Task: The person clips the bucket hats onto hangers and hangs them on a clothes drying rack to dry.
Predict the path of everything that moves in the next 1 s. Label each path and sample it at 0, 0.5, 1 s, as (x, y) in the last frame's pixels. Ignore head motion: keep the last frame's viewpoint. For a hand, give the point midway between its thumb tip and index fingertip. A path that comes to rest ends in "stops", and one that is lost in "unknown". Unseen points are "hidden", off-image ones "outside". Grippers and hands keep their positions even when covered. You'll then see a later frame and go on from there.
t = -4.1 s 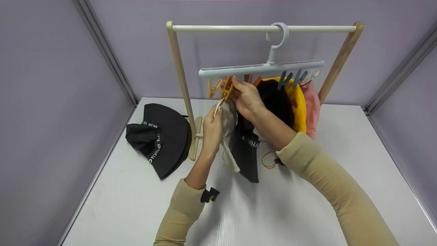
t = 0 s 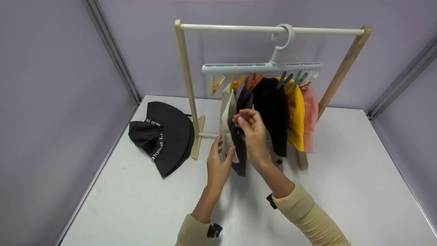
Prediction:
left hand: (226, 141) (191, 155) (159, 163)
right hand: (239, 115) (212, 151) (203, 166)

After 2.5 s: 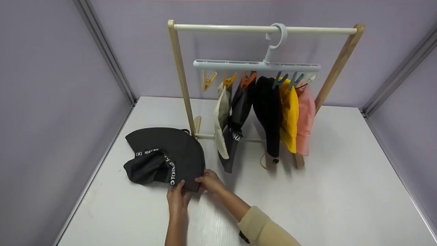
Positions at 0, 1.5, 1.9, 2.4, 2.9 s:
black wide-brim bucket hat with white lettering: (168, 157) (177, 170) (178, 167) (182, 159) (196, 146)
left hand: (179, 180) (161, 174) (166, 168) (170, 158) (195, 150)
right hand: (196, 178) (212, 197) (216, 192) (203, 191) (209, 187)

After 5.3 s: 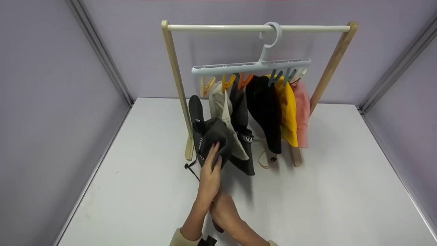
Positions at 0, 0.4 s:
right hand: (207, 196) (209, 183)

